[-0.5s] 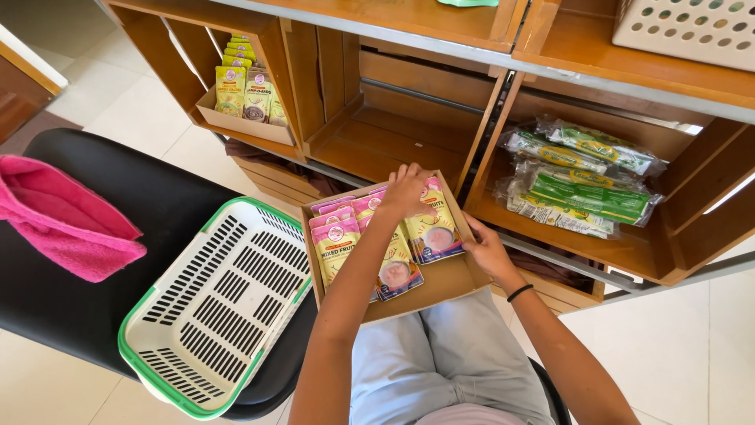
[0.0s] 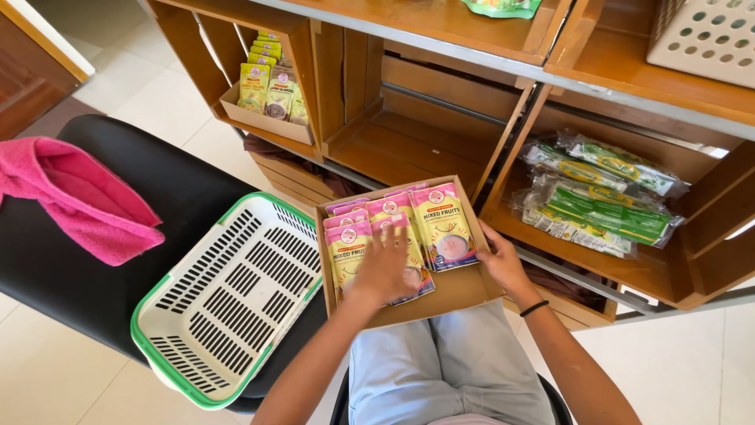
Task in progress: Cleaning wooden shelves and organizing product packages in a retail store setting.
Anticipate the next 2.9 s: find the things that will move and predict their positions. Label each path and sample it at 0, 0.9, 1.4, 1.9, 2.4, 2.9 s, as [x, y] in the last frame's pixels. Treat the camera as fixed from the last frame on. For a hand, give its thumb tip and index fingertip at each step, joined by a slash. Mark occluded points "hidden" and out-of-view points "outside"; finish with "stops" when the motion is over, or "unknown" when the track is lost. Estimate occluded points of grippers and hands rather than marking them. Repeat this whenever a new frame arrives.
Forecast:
pink and yellow Mixed Fruits packet: [402, 257] [403, 234] [403, 234] [403, 234] [404, 234] [404, 225]
pink and yellow Mixed Fruits packet: [352, 260] [358, 264] [357, 241] [359, 236] [358, 237] [356, 227]
left hand: [413, 289]/[398, 224] [384, 306]/[384, 253] [361, 288]/[364, 232] [374, 288]/[364, 226] [343, 305]/[338, 306] [334, 289]/[337, 286]
right hand: [477, 252]/[477, 220] [478, 255]/[477, 223] [479, 254]/[477, 222] [483, 255]/[482, 223] [482, 247]/[488, 227] [486, 235]/[490, 216]

